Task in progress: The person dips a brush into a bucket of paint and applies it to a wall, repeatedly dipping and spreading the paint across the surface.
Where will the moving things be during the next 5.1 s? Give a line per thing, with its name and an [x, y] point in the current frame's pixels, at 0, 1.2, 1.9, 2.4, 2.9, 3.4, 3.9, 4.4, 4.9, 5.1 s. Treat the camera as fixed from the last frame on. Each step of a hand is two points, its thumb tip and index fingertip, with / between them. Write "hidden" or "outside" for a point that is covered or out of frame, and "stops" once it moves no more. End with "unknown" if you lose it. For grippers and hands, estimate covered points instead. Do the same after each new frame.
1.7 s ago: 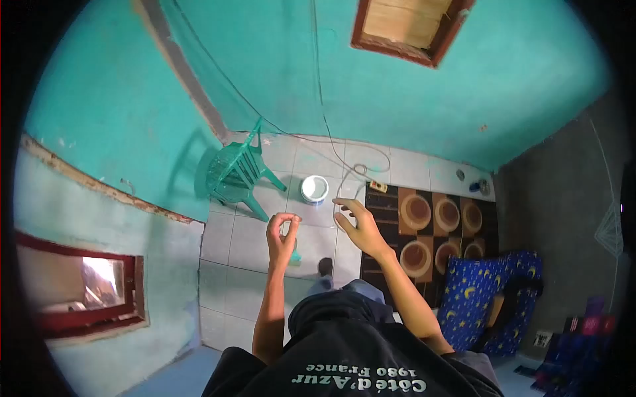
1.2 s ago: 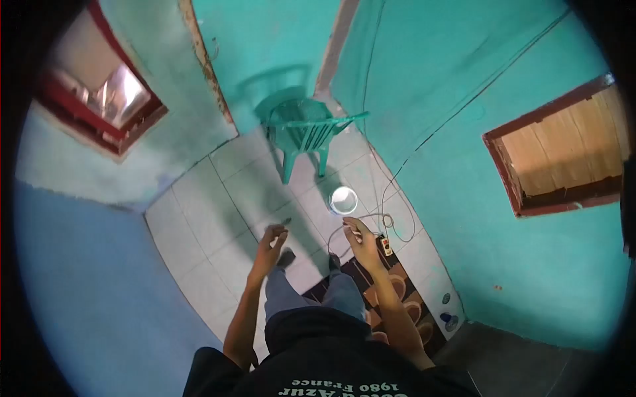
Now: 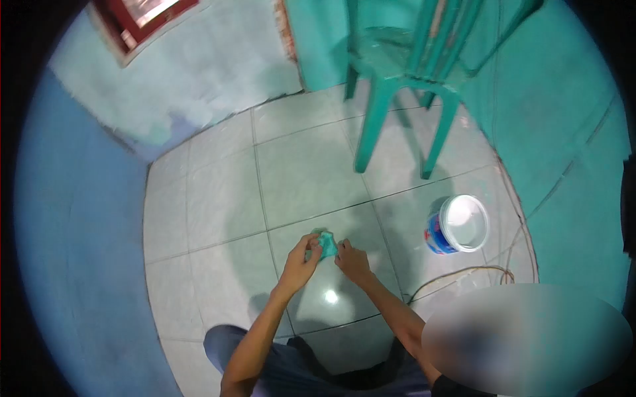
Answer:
white paint bucket: [458, 225] [455, 222] [416, 237] [366, 246] [335, 256] stops
teal paintbrush: [329, 246] [500, 231] [462, 238] [398, 243] [343, 245] [344, 247] [346, 255] [339, 251] [340, 260] [344, 256]
left hand: [320, 246]/[317, 232] [448, 241]/[453, 232] [402, 261]/[406, 253] [345, 276]/[349, 266] [311, 291]/[310, 267] [318, 289]/[307, 244] [318, 292]/[300, 256] [314, 292]/[299, 262] [320, 291]/[305, 255] [324, 296]/[305, 253]
right hand: [337, 256]/[341, 246] [505, 230]/[506, 228] [472, 239]/[474, 233] [408, 241]/[409, 233] [344, 251]/[347, 242] stops

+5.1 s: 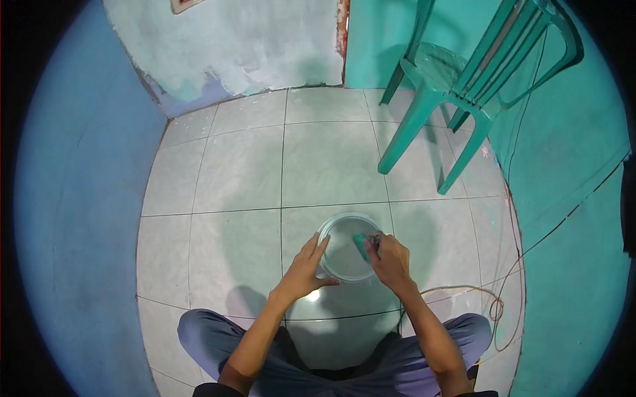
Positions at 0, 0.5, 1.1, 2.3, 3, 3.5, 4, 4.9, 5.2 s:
teal paintbrush: [364, 245] [365, 232] [343, 249] [365, 246] [355, 248] [358, 231] [354, 250] [358, 246] [362, 242]
left hand: [336, 282]/[327, 234] [329, 277]/[318, 239] [322, 266]/[315, 246] [329, 273]/[318, 238] [328, 273]/[319, 236] [329, 271]/[324, 233] stops
right hand: [367, 239]/[371, 234] [366, 235]/[372, 233] [350, 241]/[358, 241] [367, 243]/[371, 239] [357, 242]/[361, 240] [363, 233]/[368, 231] [361, 237]/[366, 236] stops

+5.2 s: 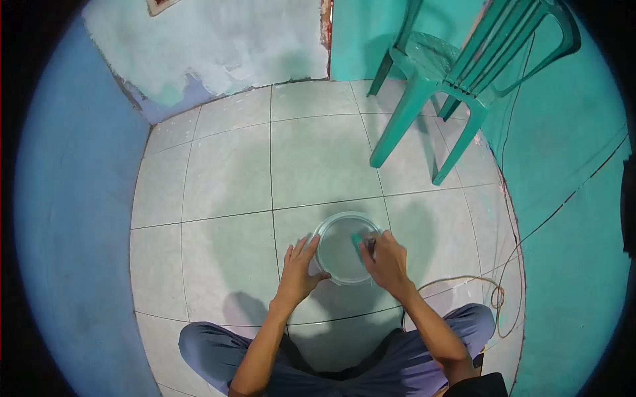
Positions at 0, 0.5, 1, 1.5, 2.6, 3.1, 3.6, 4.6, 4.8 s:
teal paintbrush: [361, 243] [349, 241] [364, 238] [373, 235] [368, 247] [366, 243] [375, 245] [398, 245] [406, 242]
right hand: [361, 242]/[366, 237] [358, 235]/[365, 236] [373, 237]/[379, 230] [389, 235]/[387, 228] [388, 272]/[377, 258] [384, 272]/[371, 267] [391, 272]/[379, 267] [413, 278]/[406, 273] [418, 279]/[413, 273]

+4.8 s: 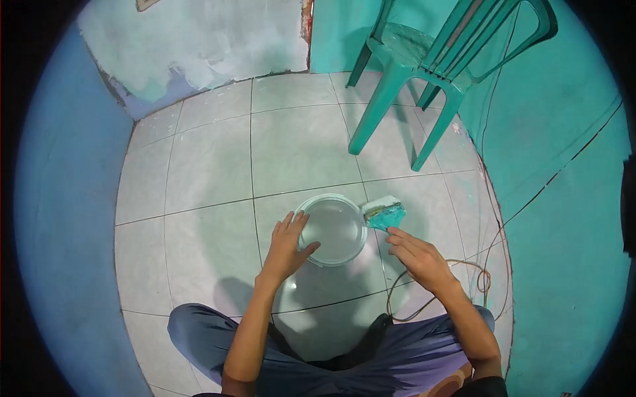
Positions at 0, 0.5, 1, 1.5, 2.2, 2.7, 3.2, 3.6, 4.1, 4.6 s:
white paint bucket: [331, 230] [333, 230] [331, 231] [329, 231] [332, 230] [312, 209] [239, 155] [226, 127] [219, 106] [218, 102]
teal paintbrush: [386, 217] [350, 246] [351, 242] [356, 234] [354, 183] [331, 171] [251, 119] [236, 96] [224, 82] [225, 82]
left hand: [316, 243]/[307, 212] [313, 234]/[302, 210] [311, 234]/[301, 212] [306, 236]/[296, 212] [309, 225]/[294, 208] [281, 199]/[279, 190] [216, 148]/[216, 141] [205, 125]/[204, 119] [201, 102]/[201, 101] [201, 100]/[202, 99]
right hand: [400, 254]/[394, 248] [372, 277]/[369, 274] [365, 271]/[372, 264] [376, 258]/[377, 241] [367, 208]/[363, 199] [341, 194]/[341, 188] [260, 137]/[264, 130] [242, 108]/[247, 105] [230, 91]/[235, 89] [229, 91]/[235, 88]

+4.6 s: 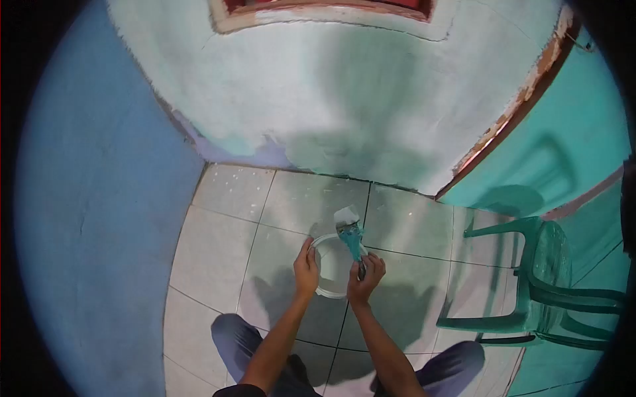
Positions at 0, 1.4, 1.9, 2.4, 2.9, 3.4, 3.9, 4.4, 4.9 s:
teal paintbrush: [351, 235] [341, 269] [342, 272] [353, 284] [352, 282] [353, 282] [354, 284] [347, 282] [374, 251]
left hand: [311, 245]/[311, 236] [320, 287]/[312, 269] [321, 290]/[311, 270] [318, 289]/[309, 270] [322, 292]/[306, 269] [321, 291]/[305, 269] [323, 292]/[310, 270] [308, 289]/[303, 273] [351, 290]/[353, 276]
right hand: [354, 259]/[362, 254] [346, 265]/[350, 259] [348, 272]/[350, 264] [370, 307]/[365, 300] [370, 305]/[372, 292] [373, 302]/[373, 288] [374, 302]/[374, 288] [362, 302]/[365, 287] [386, 284]/[390, 270]

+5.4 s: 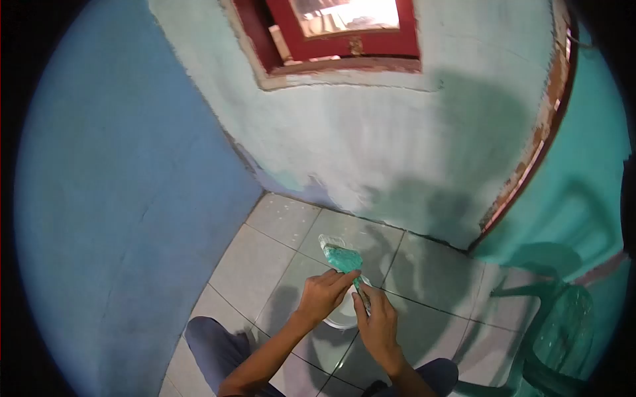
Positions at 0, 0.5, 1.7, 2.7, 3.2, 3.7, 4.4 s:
teal paintbrush: [346, 262] [272, 240] [226, 146] [236, 156] [237, 160] [232, 157] [227, 149]
left hand: [349, 283]/[357, 268] [266, 254]/[272, 247] [209, 179]/[209, 165] [212, 177]/[213, 164] [208, 174]/[213, 159] [205, 171]/[207, 156] [204, 171]/[206, 155]
right hand: [354, 296]/[362, 282] [282, 248]/[277, 236] [231, 151]/[219, 144] [240, 160]/[231, 155] [243, 162]/[233, 157] [238, 157]/[229, 151] [232, 152]/[222, 148]

